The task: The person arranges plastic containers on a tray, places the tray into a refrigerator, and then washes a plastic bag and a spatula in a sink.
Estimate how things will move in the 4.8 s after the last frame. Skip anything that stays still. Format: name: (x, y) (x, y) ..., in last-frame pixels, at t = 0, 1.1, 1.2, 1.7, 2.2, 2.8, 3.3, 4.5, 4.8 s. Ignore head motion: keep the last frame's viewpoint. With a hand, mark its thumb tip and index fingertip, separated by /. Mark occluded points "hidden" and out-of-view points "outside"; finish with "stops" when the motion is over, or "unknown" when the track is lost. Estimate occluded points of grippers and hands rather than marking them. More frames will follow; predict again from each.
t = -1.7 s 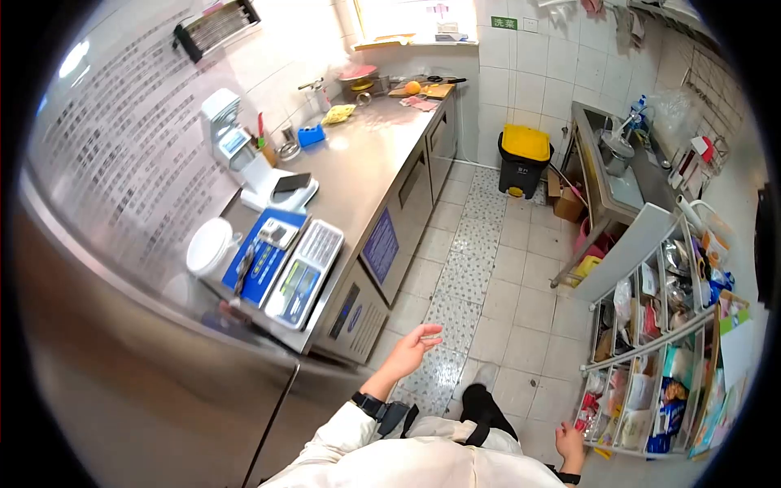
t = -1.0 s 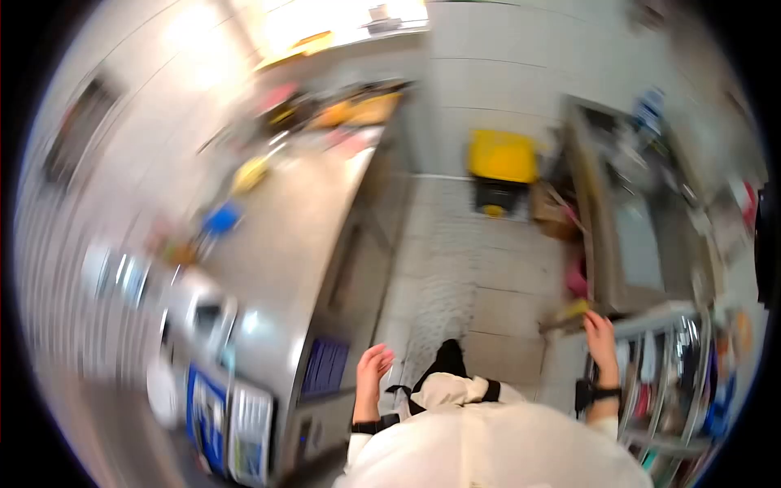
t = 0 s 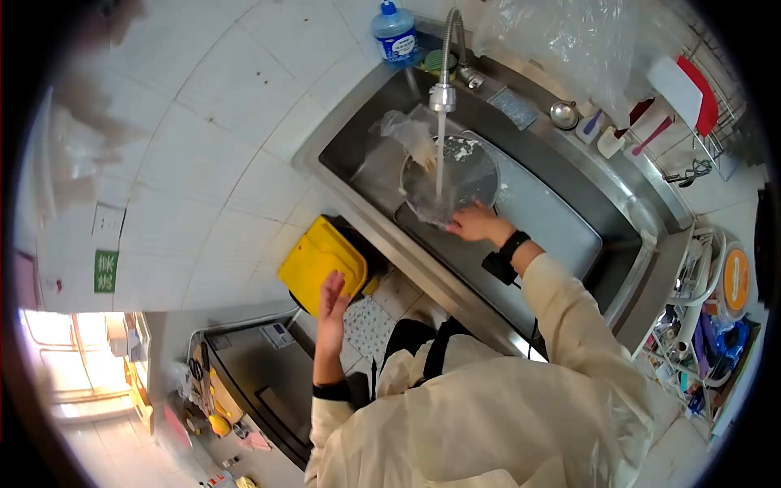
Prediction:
clear plastic piping bag: (433, 195) (435, 172) (437, 162) (442, 129) (441, 168) (445, 140) (452, 133) (508, 146) (500, 137)
left hand: (344, 294)/(337, 271) (440, 147)/(445, 156) (426, 138)/(430, 146) (402, 95)/(426, 95) (435, 146)/(426, 139) (416, 106)/(414, 111) (466, 95)/(449, 55) (508, 104)/(499, 94) (505, 102)/(496, 91)
right hand: (451, 223)/(455, 209) (451, 158)/(453, 161) (461, 145)/(458, 151) (479, 115)/(480, 130) (469, 133)/(467, 144) (482, 111)/(477, 120) (426, 91)/(434, 85) (533, 190)/(538, 184) (508, 167)/(534, 150)

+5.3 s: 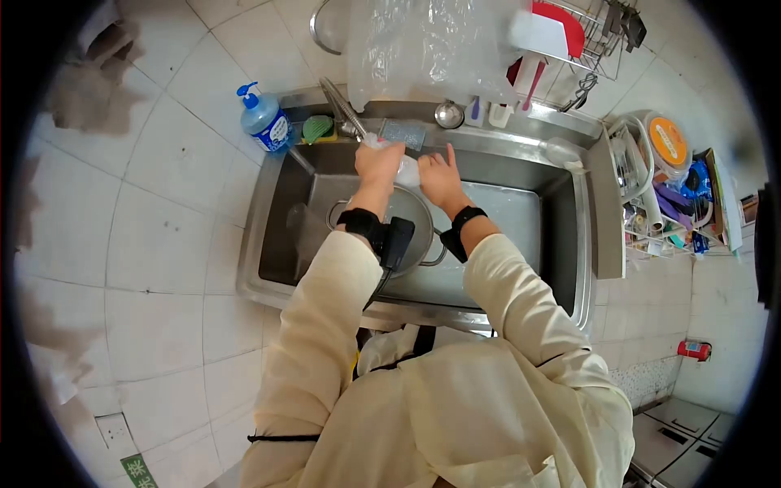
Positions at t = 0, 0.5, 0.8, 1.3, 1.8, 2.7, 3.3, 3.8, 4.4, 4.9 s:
clear plastic piping bag: (406, 170) (415, 184) (403, 187) (399, 182) (402, 182) (406, 180) (394, 182) (404, 189) stops
left hand: (399, 145)/(387, 141) (397, 150)/(385, 148) (376, 153)/(364, 151) (370, 148)/(364, 159) (366, 137)/(354, 129) (368, 149)/(362, 160) (365, 166)/(361, 161) (360, 154)/(355, 161) stops
right hand: (425, 169)/(423, 160) (454, 193)/(456, 184) (446, 187)/(450, 182) (442, 182)/(442, 180) (453, 187)/(455, 190) (447, 175)/(450, 177) (431, 175)/(435, 180) (453, 184)/(456, 188) (463, 201)/(468, 207) (474, 188)/(478, 180)

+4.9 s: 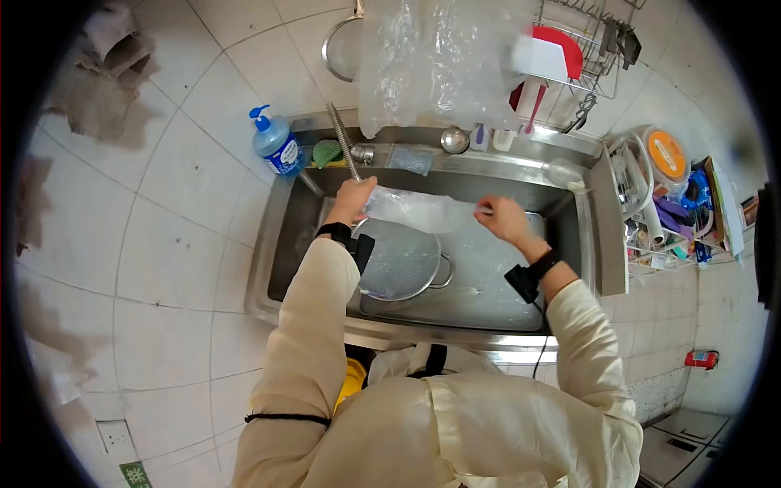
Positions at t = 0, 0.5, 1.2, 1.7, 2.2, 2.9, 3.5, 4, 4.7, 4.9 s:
clear plastic piping bag: (417, 211) (431, 185) (527, 107) (488, 38) (483, 58) (505, 65) stops
purple-handled silicone spatula: hidden hidden hidden hidden hidden (385, 243) (376, 250) (381, 210) (359, 219) (364, 222)
left hand: (373, 177)/(367, 188) (379, 170)/(374, 183) (375, 174)/(370, 185) (333, 215)/(332, 210) (380, 288)/(375, 278) (344, 273)/(353, 267) (375, 282)/(383, 286) (375, 241)/(382, 247) (381, 230)/(388, 226) (389, 238)/(397, 234)
right hand: (479, 211)/(484, 204) (509, 147)/(507, 134) outside outside outside (379, 243)/(371, 249) (365, 243)/(362, 246) (375, 232)/(371, 232) (387, 248)/(388, 222) (399, 239)/(401, 232)

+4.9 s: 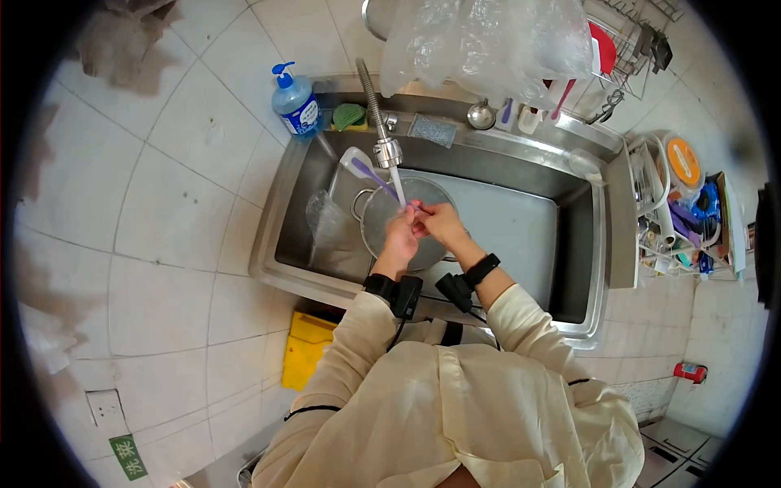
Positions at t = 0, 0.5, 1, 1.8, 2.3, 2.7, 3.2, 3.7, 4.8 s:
purple-handled silicone spatula: (386, 187) (395, 200) (439, 217) (441, 213) (468, 231) (476, 219) (444, 197) (476, 181) (541, 99)
left hand: (410, 205)/(419, 202) (375, 185)/(382, 181) (424, 197)/(427, 198) (423, 198)/(432, 192) (421, 196)/(429, 193) (419, 190)/(427, 190) (375, 197)/(375, 191) (403, 217)/(405, 210) (392, 228)/(399, 227)
right hand: (421, 207)/(422, 201) (440, 209)/(440, 208) (477, 238)/(471, 228) (477, 238)/(475, 225) (506, 249)/(504, 238) (533, 228)/(531, 231) (515, 186)/(500, 184) (512, 144)/(504, 142) (551, 68)/(546, 63)

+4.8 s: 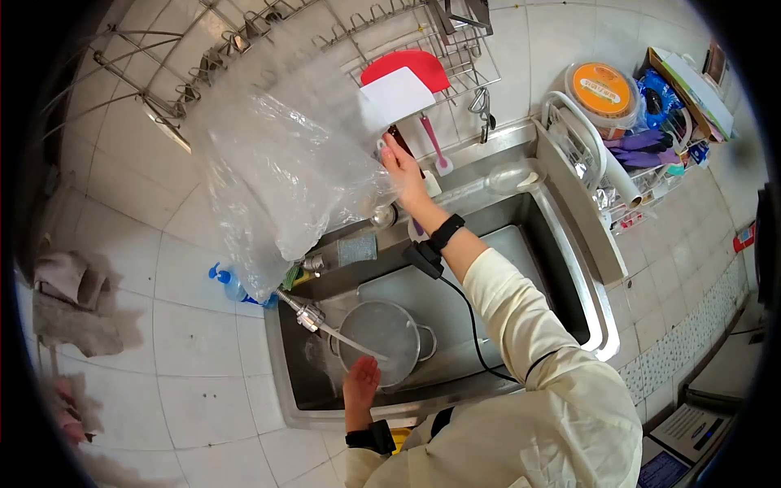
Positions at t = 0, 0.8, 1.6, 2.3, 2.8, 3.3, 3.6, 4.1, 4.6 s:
chrome faucet lever: (316, 262) (316, 262) (316, 262) (316, 262) (316, 262) (316, 262) (316, 262) (316, 262) (303, 273)
left hand: (356, 362)/(363, 356) (353, 371)/(358, 366) (303, 380)/(307, 376) (328, 349)/(328, 352) (337, 353)/(339, 355) (298, 365)/(304, 361) (297, 393)/(300, 388) (296, 380)/(295, 375) (330, 471)/(330, 466)
right hand: (382, 145)/(382, 136) (361, 143)/(365, 148) (376, 160)/(382, 144) (488, 338)/(487, 335) (488, 367)/(488, 365) (407, 329)/(405, 318) (358, 335)/(360, 334) (335, 279)/(334, 280) (287, 279)/(293, 283)

